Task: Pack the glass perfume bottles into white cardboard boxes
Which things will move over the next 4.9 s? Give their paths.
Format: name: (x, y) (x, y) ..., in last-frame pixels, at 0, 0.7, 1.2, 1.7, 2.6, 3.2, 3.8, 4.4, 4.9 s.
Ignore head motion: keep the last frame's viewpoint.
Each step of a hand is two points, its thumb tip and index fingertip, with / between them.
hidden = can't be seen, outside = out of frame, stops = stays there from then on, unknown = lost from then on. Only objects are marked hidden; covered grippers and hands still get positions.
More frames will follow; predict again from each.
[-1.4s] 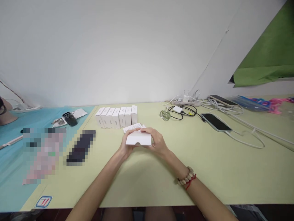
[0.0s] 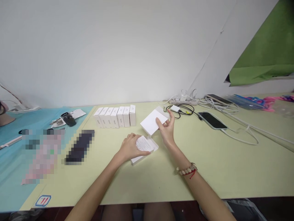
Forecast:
white perfume box with printed text: (144, 148) (142, 149) (145, 153) (144, 150) (143, 144) (144, 144) (145, 142) stops
plain white cardboard liner: (153, 122) (155, 123) (151, 123) (151, 126) (148, 128) (148, 128) (155, 131) (153, 131) (141, 131)
left hand: (150, 154)/(143, 139) (149, 142)/(144, 133) (151, 144)/(143, 133) (151, 143)/(137, 129) (147, 141)/(139, 128) (147, 142)/(136, 128) (149, 143)/(145, 134) (150, 144)/(142, 132) (141, 137)/(132, 128)
right hand: (157, 119)/(168, 111) (163, 116)/(168, 111) (157, 120)/(164, 112) (165, 118)/(162, 116) (160, 121)/(158, 120) (162, 121)/(159, 120) (147, 135)/(171, 115) (146, 132)/(159, 122) (148, 126)/(148, 125)

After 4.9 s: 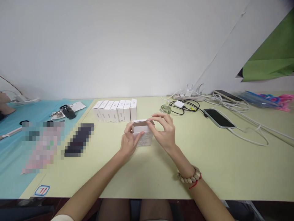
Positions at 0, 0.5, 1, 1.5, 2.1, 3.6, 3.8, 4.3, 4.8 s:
white perfume box with printed text: (144, 138) (143, 136) (144, 135) (139, 136) (140, 139) (138, 139) (139, 141) (134, 131) (142, 146)
green glass perfume bottle: (165, 109) (165, 109) (165, 109) (165, 109) (165, 109) (167, 113) (167, 114) (158, 120) (152, 119)
left hand: (141, 133)/(132, 123) (139, 131)/(141, 131) (144, 135)/(143, 133) (133, 126)/(131, 124) (134, 125)/(132, 128) (134, 123)/(132, 128) (135, 125)/(134, 129) (134, 125)/(131, 124) (145, 132)/(140, 132)
right hand: (150, 122)/(149, 121) (148, 123)/(148, 123) (151, 121)/(150, 118) (143, 127)/(142, 116) (142, 128)/(141, 125) (164, 116)/(170, 115) (163, 116)/(172, 109) (158, 118)/(163, 109) (157, 111)/(161, 103)

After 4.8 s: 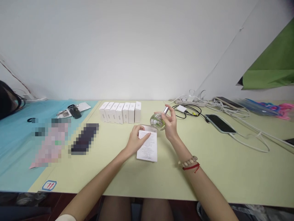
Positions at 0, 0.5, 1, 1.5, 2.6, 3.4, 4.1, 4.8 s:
white perfume box with printed text: (147, 146) (147, 141) (146, 141) (144, 134) stops
green glass perfume bottle: (158, 120) (151, 125) (144, 128) (143, 127) hidden hidden hidden hidden
left hand: (150, 134)/(146, 133) (149, 137)/(145, 132) (147, 134)/(145, 126) (146, 135)/(139, 127) (139, 129)/(138, 123) (139, 129)/(143, 125) stops
right hand: (162, 113)/(165, 106) (151, 124)/(158, 115) (146, 128)/(146, 126) (152, 127)/(148, 123) (153, 125)/(148, 122) (149, 124)/(143, 123) (149, 124)/(145, 120) (150, 124)/(145, 119)

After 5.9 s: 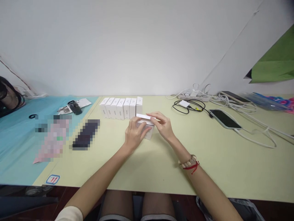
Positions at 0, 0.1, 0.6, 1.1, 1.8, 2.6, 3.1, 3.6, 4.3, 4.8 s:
white perfume box with printed text: (146, 128) (146, 128) (146, 128) (146, 128) (146, 128) (145, 128) (145, 128) (145, 125) (146, 108) (145, 109)
left hand: (149, 128)/(145, 125) (148, 128)/(145, 126) (147, 128)/(143, 123) (152, 130)/(146, 123) (151, 129)/(146, 122) (151, 132)/(144, 122) (150, 133)/(143, 121) (152, 139)/(138, 115) (120, 114)/(96, 109) (122, 119)/(102, 113)
right hand: (152, 118)/(147, 115) (151, 119)/(146, 117) (150, 121)/(144, 119) (149, 123)/(144, 121) (150, 121)/(144, 122) (148, 124)/(144, 122) (146, 126)/(143, 123) (142, 134)/(144, 116) (140, 115)/(153, 104) (143, 118)/(143, 110)

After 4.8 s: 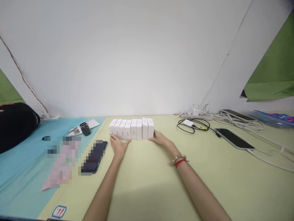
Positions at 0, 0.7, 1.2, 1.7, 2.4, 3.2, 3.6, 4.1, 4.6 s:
white perfume box with printed text: (151, 129) (149, 123) (148, 119) (148, 121) (153, 127) (144, 144) (146, 147) (143, 143) (144, 144)
white perfume box: (139, 130) (140, 127) (139, 123) stops
white perfume box: (145, 129) (145, 125) (144, 122) stops
left hand: (130, 139)/(110, 134) (132, 131)/(114, 126) (139, 133)/(141, 131) (135, 130)/(138, 130) (143, 145)/(143, 139) (148, 149)/(142, 136) (150, 153)/(147, 140) (147, 149)/(142, 136) (147, 151)/(145, 137)

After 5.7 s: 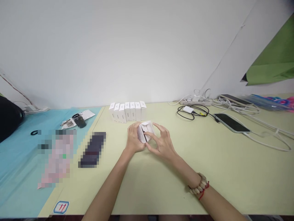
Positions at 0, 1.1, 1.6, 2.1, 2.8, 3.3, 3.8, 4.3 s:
white perfume box with printed text: (145, 133) (143, 135) (143, 138) (133, 132) (124, 129) stops
left hand: (147, 139)/(143, 125) (145, 142)/(147, 128) (146, 145)/(149, 131) (139, 137)/(139, 123) (156, 144)/(153, 131) (157, 144)/(153, 130) stops
right hand: (147, 142)/(146, 134) (156, 136)/(153, 136) (149, 142)/(147, 135) (159, 130)/(156, 127) (156, 132)/(154, 129) (156, 131)/(153, 128) (154, 130)/(152, 127) (153, 128)/(151, 129)

